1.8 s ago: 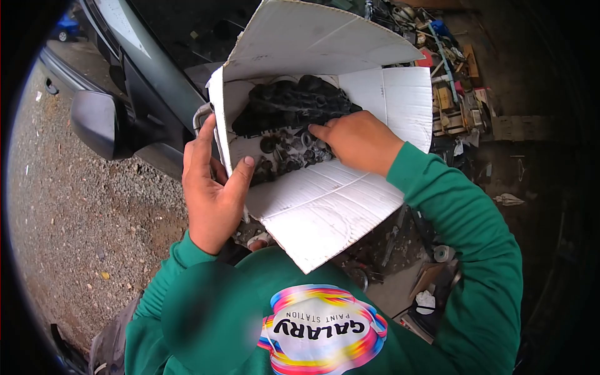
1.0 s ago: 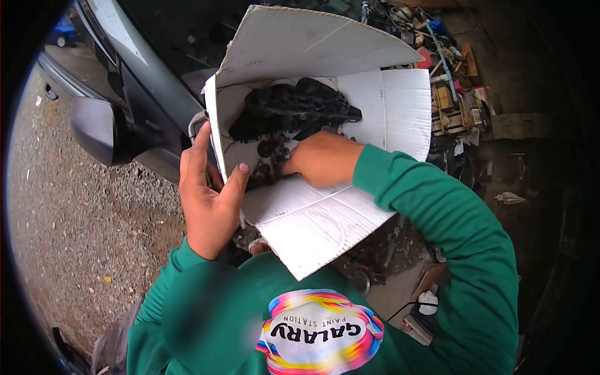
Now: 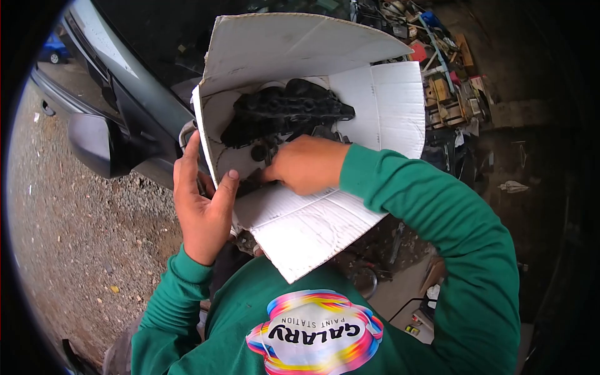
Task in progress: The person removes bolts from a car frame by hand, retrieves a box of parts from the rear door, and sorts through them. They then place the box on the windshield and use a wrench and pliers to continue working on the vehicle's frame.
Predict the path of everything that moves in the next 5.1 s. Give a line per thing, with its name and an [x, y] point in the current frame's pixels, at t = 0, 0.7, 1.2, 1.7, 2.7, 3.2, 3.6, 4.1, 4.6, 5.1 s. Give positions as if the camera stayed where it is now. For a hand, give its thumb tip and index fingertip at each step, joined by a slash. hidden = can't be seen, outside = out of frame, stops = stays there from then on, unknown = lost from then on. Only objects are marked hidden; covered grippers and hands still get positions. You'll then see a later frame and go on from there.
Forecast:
white cardboard box of parts: [302, 142] [305, 136] [340, 100] outside [336, 33] [333, 40] stops
L-shaped metal socket wrench: [185, 133] [194, 135] hidden hidden [240, 35] [326, 231] hidden hidden hidden hidden
small bolt: hidden hidden hidden hidden [364, 251] [348, 215] [334, 207] [332, 206] hidden hidden
left hand: [230, 177]/[199, 133] [226, 183]/[221, 144] [249, 163]/[259, 137] outside [283, 49]/[245, 46] [317, 246]/[327, 238] [314, 232]/[314, 228] [316, 228]/[316, 225] stops
right hand: [286, 178]/[265, 176] [390, 256]/[385, 257] [366, 277]/[353, 277] [364, 298]/[360, 293] [363, 252]/[363, 249] [344, 213]/[348, 209] [332, 208]/[333, 206] [333, 209]/[334, 204] [324, 206]/[326, 202] [324, 204]/[328, 203]

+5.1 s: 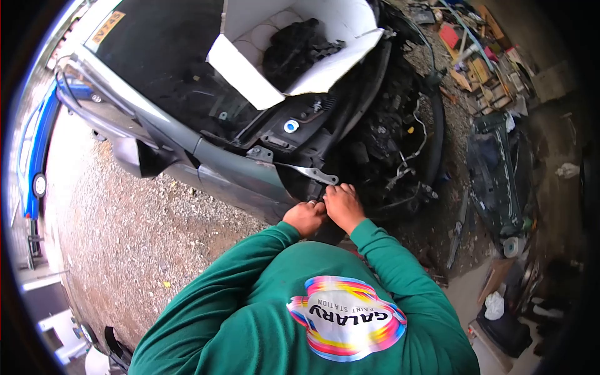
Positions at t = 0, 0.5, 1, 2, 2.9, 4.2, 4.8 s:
L-shaped metal socket wrench: hidden hidden hidden hidden hidden [383, 217] [367, 206]
left hand: [320, 219]/[322, 215] [320, 220]/[319, 217] [318, 221]/[316, 217] [318, 221]/[322, 216] [320, 220]/[322, 217] [345, 248]/[344, 241] [341, 248]/[336, 241]
right hand: [325, 196]/[330, 194] [324, 197]/[331, 196] [323, 202]/[329, 198] [324, 198]/[329, 196] [324, 197]/[331, 198] [395, 204]/[390, 204] [366, 206]/[367, 207]

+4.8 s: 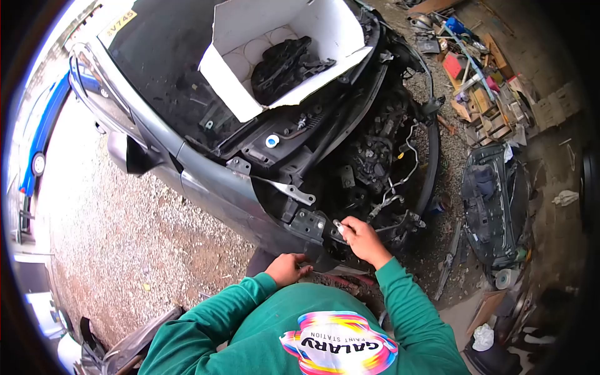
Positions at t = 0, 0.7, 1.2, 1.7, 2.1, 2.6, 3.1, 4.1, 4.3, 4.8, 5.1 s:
L-shaped metal socket wrench: [341, 228] [330, 190] [329, 216] [328, 239] [323, 240] [316, 242] [309, 225] [301, 221] [301, 222] [308, 223] hidden
left hand: [312, 269]/[309, 262] [300, 240]/[292, 221] [299, 220]/[297, 213] [299, 222]/[296, 212] [295, 222]/[293, 214] [294, 224]/[291, 218] [291, 229]/[290, 223] [297, 226]/[293, 216] [299, 226]/[293, 216] [302, 223]/[298, 212] [305, 223]/[304, 214]
right hand: [341, 228]/[342, 229] [306, 216]/[307, 214] [305, 216]/[310, 216] [305, 214]/[309, 217] [300, 216]/[307, 216] [304, 214]/[305, 220] [310, 210]/[308, 206] [319, 225]/[310, 220] [318, 228]/[311, 226] [319, 226]/[311, 225] [310, 215]/[316, 200]

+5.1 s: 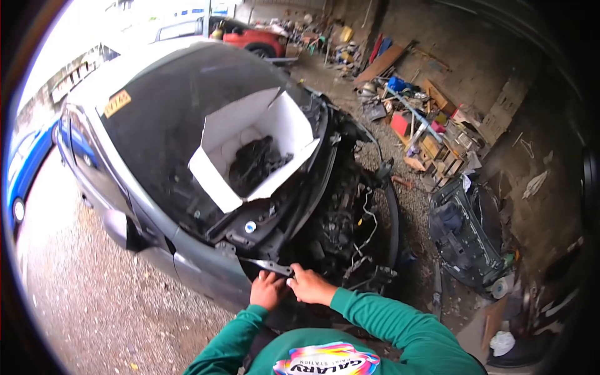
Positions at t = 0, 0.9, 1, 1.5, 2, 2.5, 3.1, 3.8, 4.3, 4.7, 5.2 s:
L-shaped metal socket wrench: hidden hidden hidden hidden [285, 285] [285, 283] [280, 279] [282, 277] [283, 269] [264, 265] [248, 258]
left hand: [287, 288]/[284, 281] [288, 290]/[287, 280] [292, 287]/[286, 281] [287, 288]/[285, 280] [289, 286]/[282, 282] [238, 272]/[233, 258] [193, 215]/[185, 202] [201, 213]/[192, 203] [203, 214]/[196, 202] [203, 215]/[197, 202] [205, 217]/[191, 203]
right hand: [290, 280]/[292, 268] [292, 291]/[302, 289] [288, 269]/[300, 279] [287, 287]/[294, 283] [287, 285]/[287, 270] [287, 277]/[290, 274] [284, 278]/[285, 274] [290, 285]/[286, 278] [292, 282]/[288, 271] [276, 270]/[266, 266] [255, 261]/[248, 262]

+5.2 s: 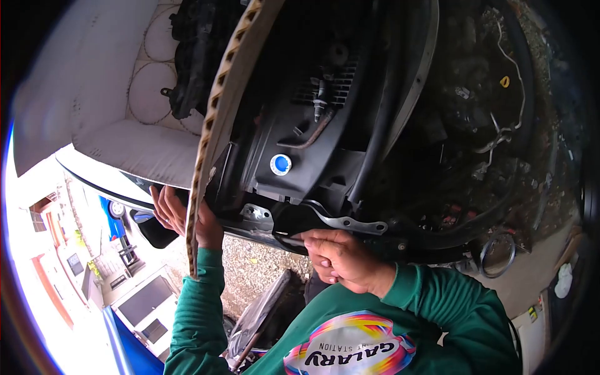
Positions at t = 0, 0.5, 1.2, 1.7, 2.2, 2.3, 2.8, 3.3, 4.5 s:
L-shaped metal socket wrench: [292, 238] [299, 237] [276, 242] [269, 246] [279, 239] [274, 242] [330, 164] [408, 43] hidden
left hand: [194, 186]/[164, 179] [194, 187]/[172, 180] [195, 190]/[177, 170] [197, 211]/[184, 188] [196, 204]/[183, 182] [196, 203]/[183, 181] [195, 205]/[182, 184] [197, 200]/[185, 180] [192, 199]/[179, 179]
right hand: [306, 244]/[294, 245] [311, 245]/[297, 243] [287, 261]/[283, 249] [270, 268]/[275, 243] [278, 258]/[277, 236] [277, 266]/[274, 245] [322, 194]/[320, 156] [401, 61]/[410, 33] outside

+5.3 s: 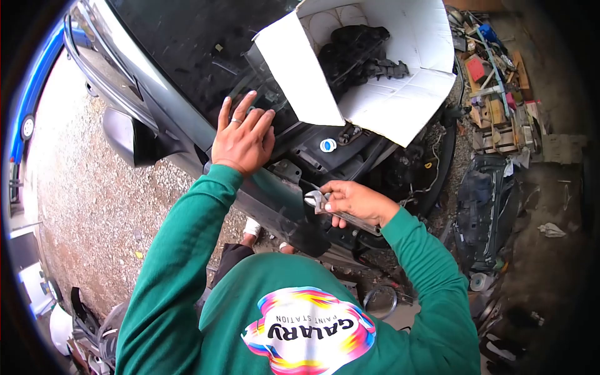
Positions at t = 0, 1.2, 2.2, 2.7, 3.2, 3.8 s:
silver adjustable wrench: [337, 210] [313, 198] [320, 209] [329, 216] [330, 217] [335, 218]
right hand: [326, 205]/[318, 196] [304, 202]/[306, 199] [299, 205]/[299, 205] [305, 197]/[311, 204] [301, 198]/[305, 202] [308, 203]/[312, 209]

